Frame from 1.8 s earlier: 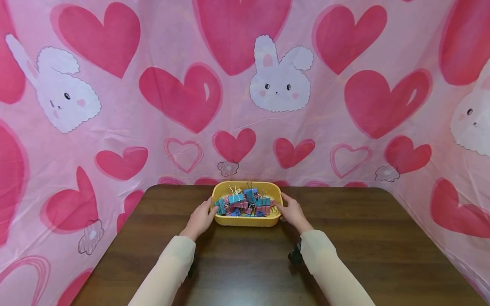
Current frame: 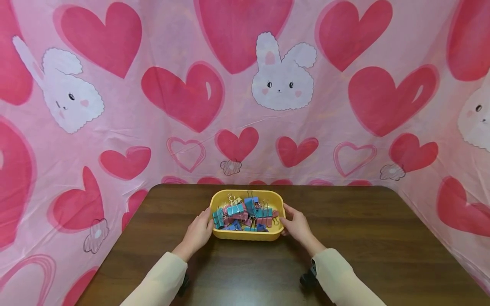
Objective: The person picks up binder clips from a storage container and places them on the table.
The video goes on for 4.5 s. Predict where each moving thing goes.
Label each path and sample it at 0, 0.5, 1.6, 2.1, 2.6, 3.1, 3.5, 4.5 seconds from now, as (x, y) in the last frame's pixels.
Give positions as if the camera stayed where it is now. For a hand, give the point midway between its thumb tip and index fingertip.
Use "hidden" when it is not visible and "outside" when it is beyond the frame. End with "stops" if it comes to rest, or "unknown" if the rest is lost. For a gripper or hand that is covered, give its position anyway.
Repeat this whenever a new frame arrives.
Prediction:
yellow plastic tray: (247, 216) (244, 228) (242, 242) stops
teal binder clip: (263, 212) (263, 212) (263, 212) (263, 212) (263, 212) (263, 212) (259, 238) (262, 236)
left hand: (211, 216) (205, 230) (200, 245) stops
right hand: (282, 213) (279, 226) (283, 235) (279, 218) (266, 220) (261, 225) (261, 228) (264, 223)

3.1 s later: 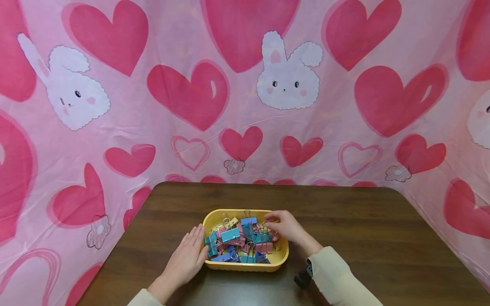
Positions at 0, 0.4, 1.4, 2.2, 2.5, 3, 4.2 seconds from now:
teal binder clip: (263, 237) (263, 238) (267, 235) (282, 204) (288, 202) (291, 207) (293, 212)
right hand: (264, 225) (264, 227) (268, 222) (292, 195) (298, 195) (302, 202) (299, 193)

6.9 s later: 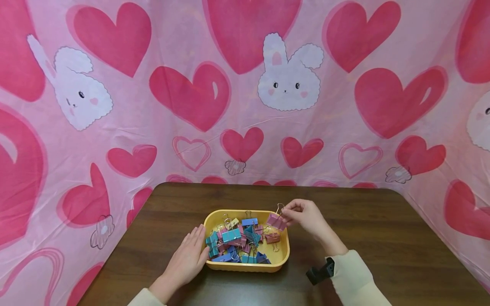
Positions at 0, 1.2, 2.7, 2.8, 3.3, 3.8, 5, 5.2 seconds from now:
pink binder clip: (276, 222) (313, 209) (312, 214) stops
right hand: (283, 215) (325, 202) (324, 190) (319, 186) (282, 187) (246, 201) (228, 220) (226, 223)

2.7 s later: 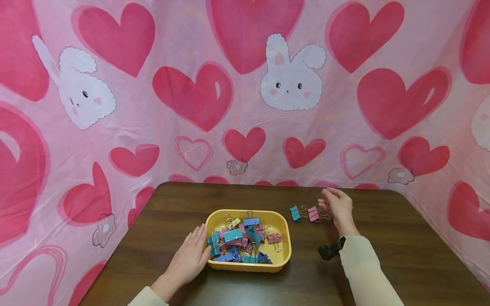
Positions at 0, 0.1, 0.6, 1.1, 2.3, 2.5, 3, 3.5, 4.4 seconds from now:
teal binder clip: (233, 235) (233, 235) (233, 235) (233, 235) (233, 235) (233, 235) (236, 237) (249, 217) (315, 190)
right hand: (326, 190) (321, 186) (284, 187) (248, 201) (230, 220) (228, 223) (232, 223) (252, 204) (326, 182)

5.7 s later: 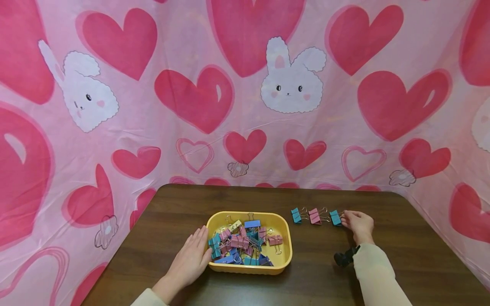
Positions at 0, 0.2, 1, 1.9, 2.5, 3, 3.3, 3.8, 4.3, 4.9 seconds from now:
pink binder clip: (240, 242) (240, 242) (240, 242) (240, 242) (240, 242) (236, 242) (237, 242) (238, 241) (244, 231) (270, 212)
right hand: (347, 214) (348, 214) (334, 186) (262, 208) (237, 242) (234, 248) (236, 249) (242, 239) (254, 222) (283, 204)

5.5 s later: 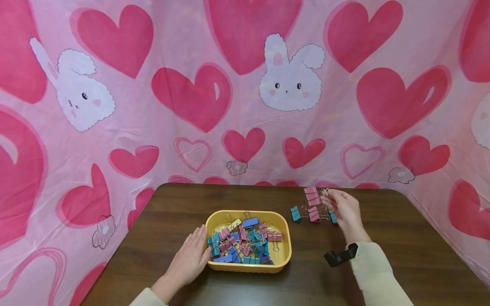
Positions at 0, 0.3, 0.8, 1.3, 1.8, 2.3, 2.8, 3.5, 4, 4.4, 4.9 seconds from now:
pink binder clip: (312, 196) (339, 199) (356, 215) stops
right hand: (330, 192) (357, 195) (376, 215) (375, 218) (378, 217) (378, 199) (349, 178) (296, 185) (265, 208) (251, 228) (248, 241)

